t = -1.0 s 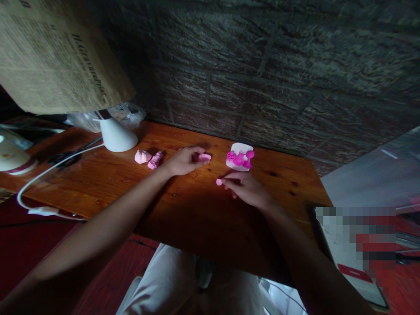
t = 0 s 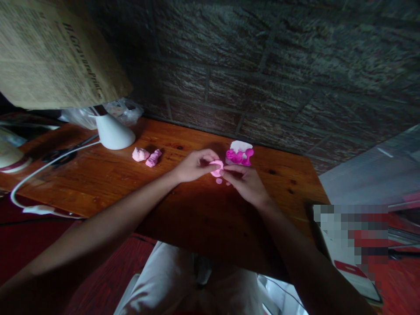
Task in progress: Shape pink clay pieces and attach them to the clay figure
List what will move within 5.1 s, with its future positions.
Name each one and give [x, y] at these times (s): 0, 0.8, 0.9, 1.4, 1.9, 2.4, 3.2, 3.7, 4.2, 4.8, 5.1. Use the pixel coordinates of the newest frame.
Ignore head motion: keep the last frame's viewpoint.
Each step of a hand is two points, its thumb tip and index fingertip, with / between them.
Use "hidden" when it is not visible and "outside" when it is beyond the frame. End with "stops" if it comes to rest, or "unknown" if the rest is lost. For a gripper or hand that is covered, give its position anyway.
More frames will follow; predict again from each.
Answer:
pink clay lump: [217, 168] [220, 169] [220, 166] [216, 165] [215, 167] [204, 160] hidden hidden hidden hidden hidden
left hand: [220, 168]/[219, 164] [223, 172]/[221, 169] [223, 170]/[222, 168] [220, 168]/[219, 164] [218, 171]/[219, 170] [211, 158]/[210, 157] [225, 173]/[228, 162] [224, 171]/[229, 166] [225, 169]/[224, 168] [225, 172]/[228, 163] [222, 169]/[224, 168]
right hand: [219, 173]/[217, 171] [226, 167]/[222, 166] [228, 164]/[225, 162] [227, 166]/[223, 161] [229, 165]/[224, 165] [225, 164]/[223, 167] [229, 166]/[224, 162] [227, 167]/[222, 166] [224, 167]/[221, 169] [226, 168]/[226, 163] [229, 167]/[227, 164]

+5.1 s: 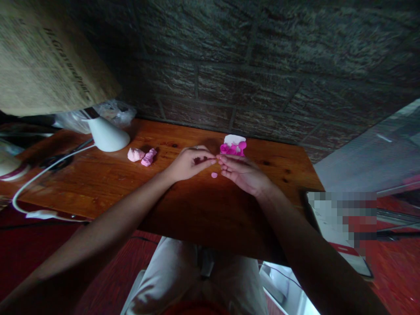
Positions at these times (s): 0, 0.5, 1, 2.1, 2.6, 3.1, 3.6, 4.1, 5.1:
small pink clay disc: [214, 175] [214, 176] [213, 167] [215, 161] stops
left hand: [215, 163]/[217, 162] [215, 176]/[216, 178] [216, 170]/[217, 171] [217, 165]/[218, 160] stops

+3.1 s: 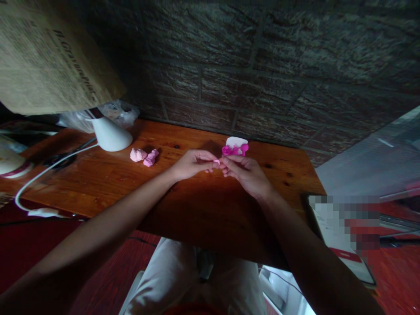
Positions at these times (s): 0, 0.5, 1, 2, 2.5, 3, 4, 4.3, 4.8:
tiny pink clay disc: [222, 160] [221, 158] [222, 158] [222, 159] [222, 158] [221, 161] [220, 168] [221, 172] [221, 172]
right hand: [223, 160]/[218, 161] [223, 159]/[218, 157] [223, 158]/[219, 159] [220, 162]/[217, 159] [220, 161]/[217, 160] [218, 164]/[216, 166] [217, 169]/[217, 173] [220, 170]/[220, 174] [218, 163]/[216, 161]

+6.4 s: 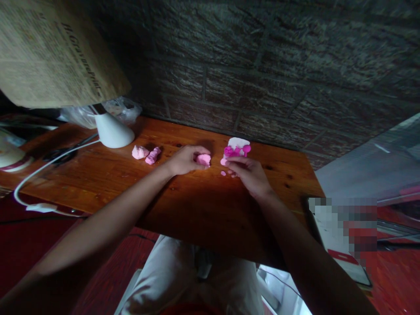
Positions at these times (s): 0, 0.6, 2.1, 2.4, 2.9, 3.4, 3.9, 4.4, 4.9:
pink clay lump: [203, 160] [210, 157] [214, 159] [214, 164] [194, 156] [208, 159] [211, 159] [218, 165] [216, 156]
small pink clay disc: [224, 162] [214, 179] stops
pink clay scrap: hidden hidden hidden [236, 153] [230, 156] [227, 161] [233, 174] stops
left hand: [209, 168]/[211, 158] [212, 159]/[212, 153] [220, 164]/[218, 156] [219, 168]/[222, 164] [199, 153]/[200, 151] [212, 162]/[214, 158] [214, 160]/[213, 157] [220, 172]/[222, 168] [220, 154]/[221, 154]
right hand: [224, 163]/[223, 162] [215, 180]/[211, 182] [234, 155]/[228, 154] [239, 152]/[235, 152] [230, 158]/[228, 151] [226, 161]/[226, 159] [236, 168]/[233, 169] [217, 170]/[217, 169] [223, 160]/[221, 157]

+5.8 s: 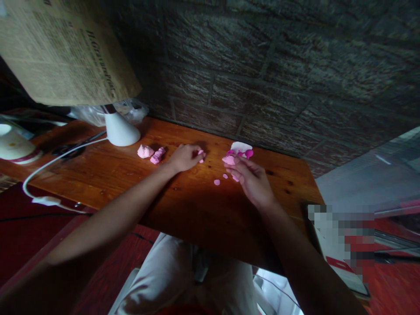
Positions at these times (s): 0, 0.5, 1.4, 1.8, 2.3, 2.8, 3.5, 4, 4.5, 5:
pink clay ball: [230, 160] [230, 160] [225, 159] [226, 163] [228, 166] [227, 167] [227, 166] [227, 165] [227, 163] [224, 169]
left hand: [205, 155]/[203, 159] [228, 161]/[231, 158] [228, 167]/[229, 155] [228, 170]/[228, 161] [228, 175]/[232, 159] [229, 166]/[230, 165] [228, 163]/[227, 157] [229, 164]/[230, 160] [229, 158]/[230, 165] [227, 172]/[227, 166]
right hand: [233, 158]/[226, 156] [226, 168]/[229, 155] [234, 176]/[233, 178] [228, 167]/[227, 164] [225, 166]/[223, 162] [224, 170]/[223, 167] [221, 170]/[221, 162] [222, 169]/[221, 164] [226, 166]/[223, 163] [219, 174]/[216, 167]

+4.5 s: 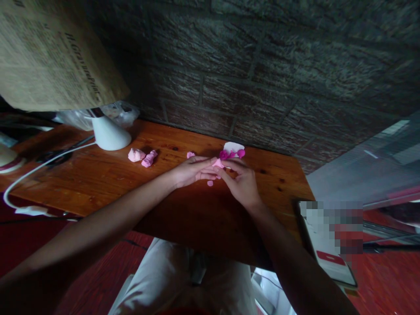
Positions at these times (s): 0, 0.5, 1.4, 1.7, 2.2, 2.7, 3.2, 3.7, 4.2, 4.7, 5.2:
pink clay ball: [219, 164] [216, 170] [228, 175] [214, 162] [218, 168] [212, 167] [213, 167] [214, 168] [219, 164] stops
left hand: [219, 159]/[221, 166] [217, 173]/[218, 167] [208, 144]/[208, 154] [206, 146]/[208, 155] [221, 180]/[226, 161] [218, 166]/[221, 159] [219, 180]/[228, 161] [218, 166]/[226, 149] [217, 163]/[224, 165] [216, 165]/[222, 159] [219, 172]/[226, 161]
right hand: [217, 167]/[214, 164] [211, 175]/[208, 168] [222, 177]/[223, 171] [209, 166]/[208, 161] [215, 162]/[209, 163] [214, 168]/[210, 167] [215, 166]/[210, 168] [213, 167]/[206, 163] [217, 165]/[212, 170] [217, 163]/[213, 167] [218, 163]/[214, 167]

